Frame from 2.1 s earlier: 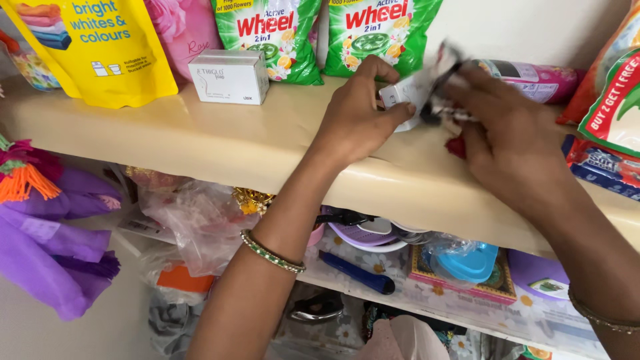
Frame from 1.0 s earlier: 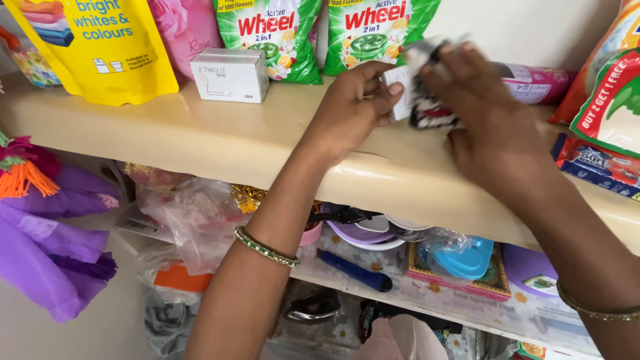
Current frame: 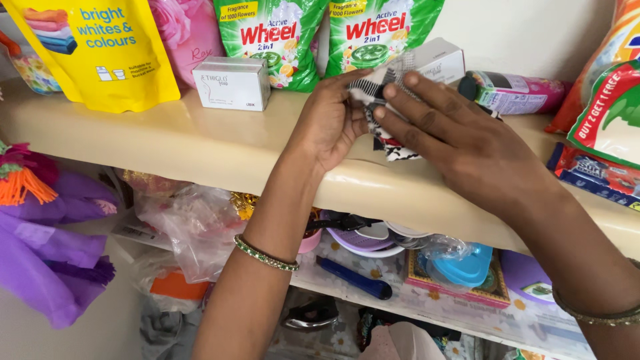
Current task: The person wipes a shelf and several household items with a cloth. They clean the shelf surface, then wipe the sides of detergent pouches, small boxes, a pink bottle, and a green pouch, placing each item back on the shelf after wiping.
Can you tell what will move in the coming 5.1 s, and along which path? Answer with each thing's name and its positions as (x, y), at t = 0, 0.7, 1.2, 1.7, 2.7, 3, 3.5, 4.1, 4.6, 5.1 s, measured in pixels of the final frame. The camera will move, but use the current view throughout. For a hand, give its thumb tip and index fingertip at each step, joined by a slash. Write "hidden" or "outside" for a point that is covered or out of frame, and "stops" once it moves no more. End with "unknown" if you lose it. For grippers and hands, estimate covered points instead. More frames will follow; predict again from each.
white Ethiglo soap box: (415, 74) (398, 95) (412, 84) (400, 77) (421, 72) (414, 83) (420, 75) (431, 113) (416, 65) (396, 69)
red, black and white patterned cloth: (390, 110) (488, 108) (463, 117) (438, 119) (475, 103) (413, 123) (452, 106) (461, 139) (478, 123) (464, 140)
left hand: (359, 76)/(379, 77) (359, 80)/(383, 80) (386, 74)/(392, 62) (399, 99)/(401, 66) (412, 105)/(407, 68) (393, 119)/(408, 73) (404, 102)/(404, 73) (397, 125)/(410, 96) (393, 93)/(375, 63) (374, 73)/(347, 49)
right hand: (425, 143)/(384, 110) (495, 106)/(501, 51) (466, 120)/(476, 61) (469, 129)/(435, 79) (492, 120)/(478, 49) (445, 135)/(410, 94) (482, 125)/(460, 56) (481, 140)/(438, 94) (482, 114)/(469, 103) (439, 83)/(454, 67)

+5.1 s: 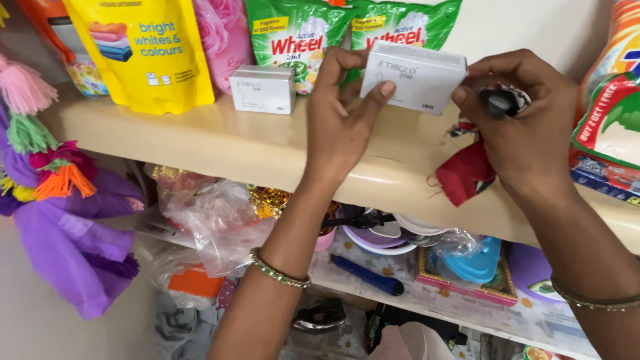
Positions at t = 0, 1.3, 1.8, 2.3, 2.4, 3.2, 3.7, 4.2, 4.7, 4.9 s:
white Ethiglo soap box: (414, 78) (268, 111) (267, 110) (266, 110) (265, 111) (261, 111) (259, 110) (250, 104) stops
red, black and white patterned cloth: (478, 145) (354, 148) (331, 142) (325, 140) (325, 140) (318, 139) (347, 98) (377, 151) (485, 176) (484, 171)
left hand: (393, 82)/(367, 59) (239, 118)/(222, 97) (236, 118)/(226, 105) (233, 117)/(225, 107) (232, 118)/(225, 108) (230, 119)/(221, 113) (262, 122)/(248, 78) (379, 163)/(384, 132) (483, 161)/(490, 149) (516, 124)/(517, 115)
right hand: (455, 91)/(469, 77) (317, 119)/(319, 91) (295, 115)/(292, 94) (296, 115)/(289, 95) (296, 115)/(288, 95) (292, 111)/(292, 97) (325, 112)/(337, 71) (374, 175)/(368, 137) (466, 200)/(488, 160) (464, 201)/(497, 165)

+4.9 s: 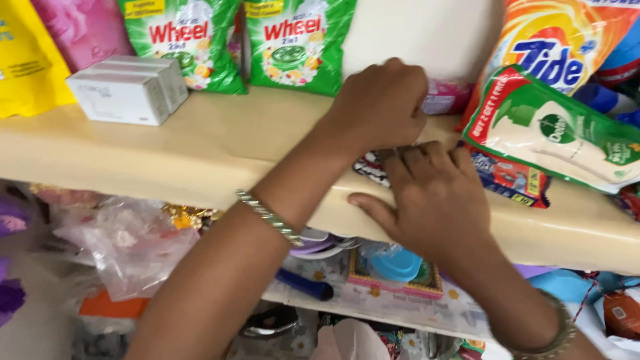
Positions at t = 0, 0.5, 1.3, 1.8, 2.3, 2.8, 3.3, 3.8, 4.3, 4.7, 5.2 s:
red, black and white patterned cloth: (375, 168) (409, 159) (392, 174) (375, 33) (282, 17) (282, 45) (277, 128) (315, 107) (294, 45) (307, 98) (284, 165)
pink Comfort bottle: (440, 97) (430, 98) (362, 72) (312, 76) (312, 97) (319, 93) (324, 73) (317, 83) (318, 102) (316, 88) (316, 81)
left hand: (411, 117)/(413, 108) (436, 126)/(437, 86) (358, 70)/(355, 62) (267, 49)/(315, 68) (271, 64)/(310, 63) (272, 65)/(311, 63) (261, 46)/(310, 64) (269, 54)/(306, 58) (255, 50)/(308, 51) (260, 53)/(310, 49) (261, 57)/(300, 64)
right hand: (356, 201)/(389, 161) (355, 204)/(396, 170) (404, 195)/(401, 170) (406, 65)/outside (296, 71)/(266, 7) (289, 125)/(263, 62) (306, 181)/(268, 141) (351, 164)/(305, 122) (332, 92)/(281, 26) (333, 146)/(297, 90) (307, 196)/(271, 171)

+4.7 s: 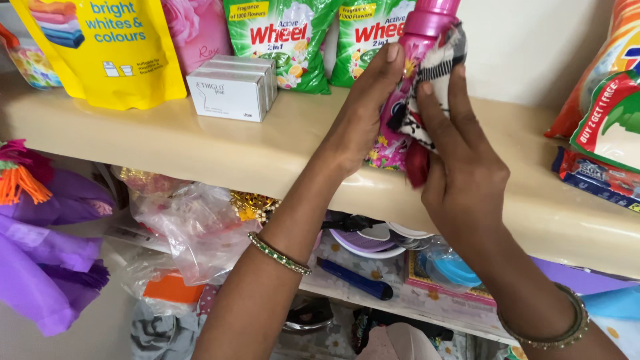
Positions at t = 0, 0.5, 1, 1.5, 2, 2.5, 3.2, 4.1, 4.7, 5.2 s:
red, black and white patterned cloth: (428, 95) (392, 161) (456, 56) (419, 49) (406, 118) (379, 147) (386, 43) (359, 173) (421, 43) (402, 55)
pink Comfort bottle: (408, 85) (409, 79) (397, 88) (399, 98) (375, 78) (369, 78) (377, 104) (376, 84) (384, 97) (379, 98)
left hand: (390, 49)/(426, 45) (389, 53)/(411, 60) (365, 55)/(401, 61) (366, 51)/(408, 59) (341, 45)/(379, 40) (355, 53)/(360, 28) (349, 60)/(380, 61) (340, 46)/(389, 49) (347, 49)/(387, 62) (335, 53)/(371, 56)
right hand: (444, 144)/(424, 86) (412, 193)/(380, 166) (492, 97)/(461, 40) (447, 86)/(423, 18) (431, 157)/(399, 109) (404, 185)/(369, 158) (394, 83)/(395, 11) (371, 206)/(353, 178) (462, 70)/outside (428, 101)/(394, 44)

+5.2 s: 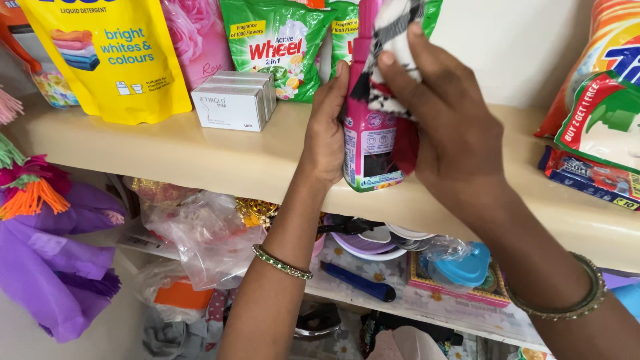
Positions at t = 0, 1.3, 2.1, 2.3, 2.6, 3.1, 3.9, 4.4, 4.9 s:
red, black and white patterned cloth: (392, 70) (426, 51) (412, 63) (410, 94) (407, 136) (433, 114) (376, 66) (381, 129) (374, 119)
pink Comfort bottle: (376, 108) (375, 101) (383, 100) (377, 96) (377, 91) (374, 86) (367, 97) (358, 83) (373, 87)
left hand: (334, 69)/(367, 71) (354, 76)/(375, 46) (365, 75)/(384, 40) (361, 72)/(379, 42) (356, 69)/(376, 44) (339, 70)/(359, 45) (332, 66)/(359, 47) (321, 61)/(345, 38) (350, 97)/(355, 49)
right hand: (419, 109)/(384, 61) (468, 71)/(428, 17) (444, 103)/(407, 52) (438, 133)/(402, 82) (435, 167)/(400, 123) (477, 139)/(430, 102) (395, 129)/(368, 75) (388, 178)/(365, 145) (410, 165)/(370, 140)

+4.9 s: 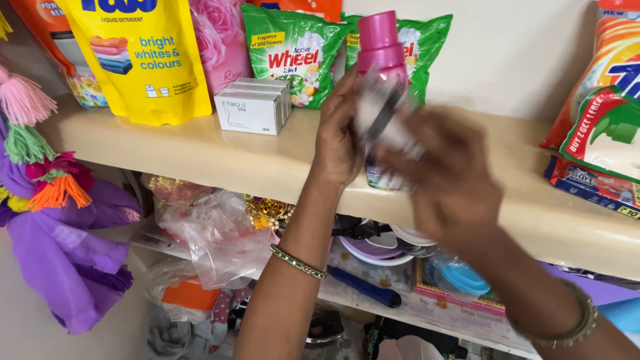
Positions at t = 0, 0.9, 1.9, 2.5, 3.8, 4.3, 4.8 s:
red, black and white patterned cloth: (385, 125) (371, 139) (395, 203) (394, 92) (444, 102) (475, 110) (462, 117)
pink Comfort bottle: (384, 95) (383, 99) (342, 98) (346, 55) (410, 75) (464, 65) (464, 61)
left hand: (362, 104)/(367, 60) (345, 85)/(367, 64) (295, 83)/(335, 67) (349, 27)/(348, 20) (397, 85)/(386, 40) (438, 79)/(449, 34) (439, 66)/(447, 40)
right hand: (418, 169)/(381, 144) (389, 183)/(360, 161) (406, 199)/(397, 176) (365, 58)/(369, 45) (426, 71)/(439, 66) (467, 83)/(488, 69) (450, 91)/(485, 72)

